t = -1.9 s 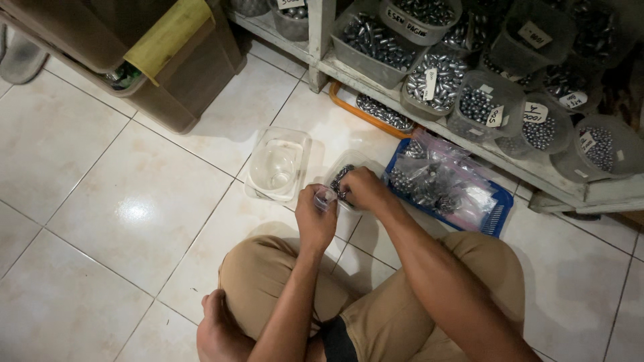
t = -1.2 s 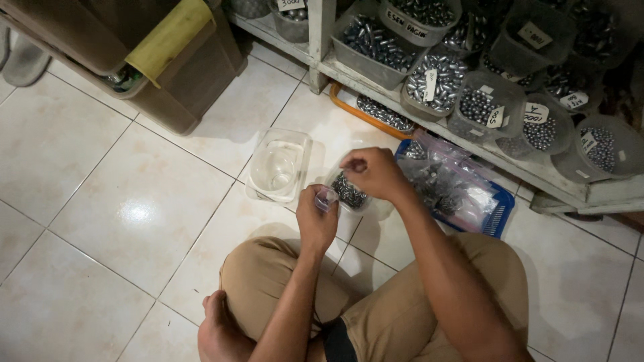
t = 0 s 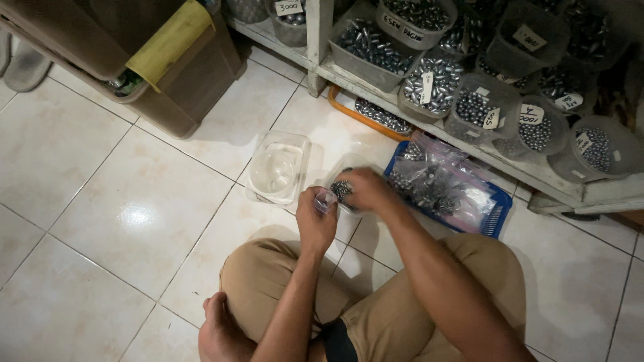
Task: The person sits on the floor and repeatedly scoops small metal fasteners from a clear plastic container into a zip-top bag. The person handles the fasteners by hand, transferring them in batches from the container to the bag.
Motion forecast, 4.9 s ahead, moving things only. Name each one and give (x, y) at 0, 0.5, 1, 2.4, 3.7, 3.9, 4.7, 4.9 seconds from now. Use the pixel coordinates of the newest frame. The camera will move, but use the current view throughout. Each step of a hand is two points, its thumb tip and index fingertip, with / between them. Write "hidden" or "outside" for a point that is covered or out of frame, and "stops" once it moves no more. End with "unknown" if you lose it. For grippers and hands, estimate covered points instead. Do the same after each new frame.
right hand: (346, 198)/(337, 182) (343, 182)/(341, 176) (355, 180)/(348, 170) (344, 197)/(339, 181) (344, 199)/(335, 184) (341, 195)/(337, 190) (338, 176)/(329, 169) (349, 173)/(341, 170)

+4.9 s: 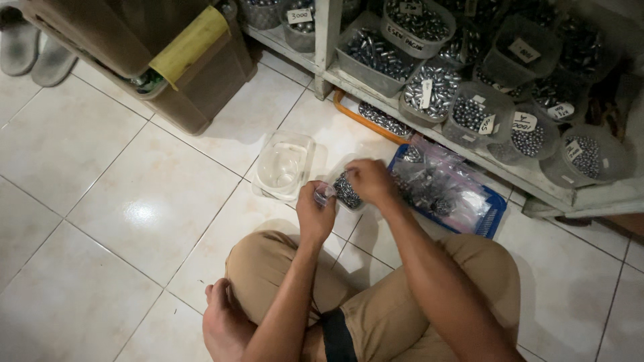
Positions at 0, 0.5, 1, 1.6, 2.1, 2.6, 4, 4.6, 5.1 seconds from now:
small clear zip-top bag: (323, 194) (325, 194) (327, 197) (326, 195) (320, 199) (326, 199) (289, 202) (351, 210) (447, 229)
left hand: (333, 198)/(325, 187) (335, 199)/(326, 188) (336, 199)/(327, 191) (336, 199)/(328, 188) (329, 204)/(321, 199) (333, 201)/(326, 196) (293, 203)/(285, 199) (357, 216)/(351, 210) (437, 217)/(445, 210)
right hand: (350, 172)/(343, 169) (344, 196)/(342, 194) (335, 189)/(327, 179) (338, 179)/(330, 166) (347, 193)/(338, 186) (334, 195)/(329, 187) (307, 176)/(313, 173) (357, 215)/(355, 211) (468, 227)/(467, 209)

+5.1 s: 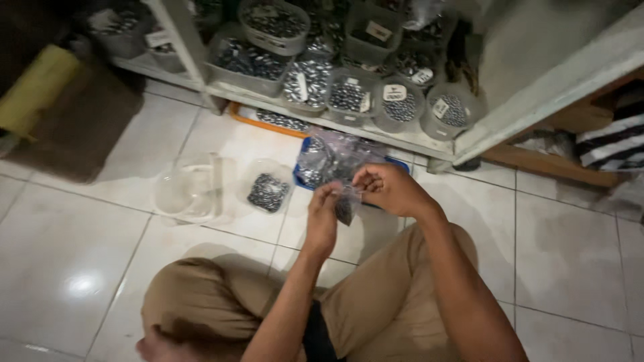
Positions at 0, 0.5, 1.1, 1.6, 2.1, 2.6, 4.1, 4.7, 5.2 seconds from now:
small clear zip-top bag: (345, 203) (358, 189) (357, 183) (357, 183) (357, 183) (357, 183) hidden hidden hidden
small clear zip-top bag: hidden hidden hidden hidden (376, 186) (384, 185) (217, 214) (219, 199) (224, 210)
left hand: (333, 195)/(340, 187) (341, 193)/(342, 180) (358, 220)/(359, 198) (361, 226)/(361, 206) (364, 232)/(364, 211) (364, 220)/(355, 201) (229, 228)/(202, 192) (206, 213)/(199, 203) (245, 223)/(209, 188)
right hand: (356, 196)/(353, 180) (369, 190)/(363, 192) (366, 178)/(363, 175) (378, 190)/(390, 179) (388, 192)/(389, 189) (394, 180)/(395, 179) (232, 207)/(217, 211) (231, 194)/(233, 188) (223, 219)/(215, 210)

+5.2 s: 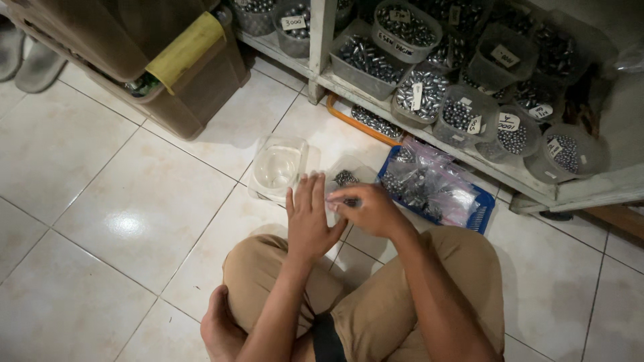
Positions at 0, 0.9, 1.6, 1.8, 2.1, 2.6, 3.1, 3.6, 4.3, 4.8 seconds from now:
small clear zip-top bag: (332, 200) (325, 191) (329, 189) (323, 189) (327, 190) stops
left hand: (344, 217)/(323, 175) (333, 200)/(325, 177) (338, 197)/(329, 176) (334, 189)/(325, 175) (337, 191)/(327, 178) (343, 194)/(327, 178) stops
right hand: (333, 209)/(326, 198) (339, 196)/(335, 188) (335, 185)/(331, 173) (356, 171)/(348, 158) (346, 200)/(336, 188) (343, 181)/(341, 177) (340, 186)/(331, 179) (352, 176)/(345, 168) (342, 189)/(338, 184) (345, 163)/(341, 154)

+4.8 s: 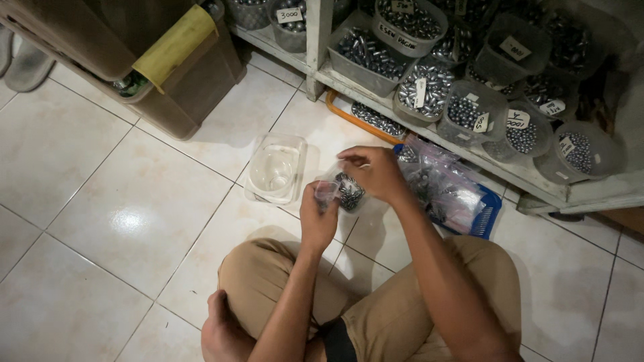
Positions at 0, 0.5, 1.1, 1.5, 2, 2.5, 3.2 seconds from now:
right hand: (342, 166)/(337, 156) (345, 202)/(341, 197) (334, 183)/(325, 170) (348, 197)/(340, 186) (343, 188)/(340, 181) (354, 182)/(346, 170) (343, 187)/(340, 180)

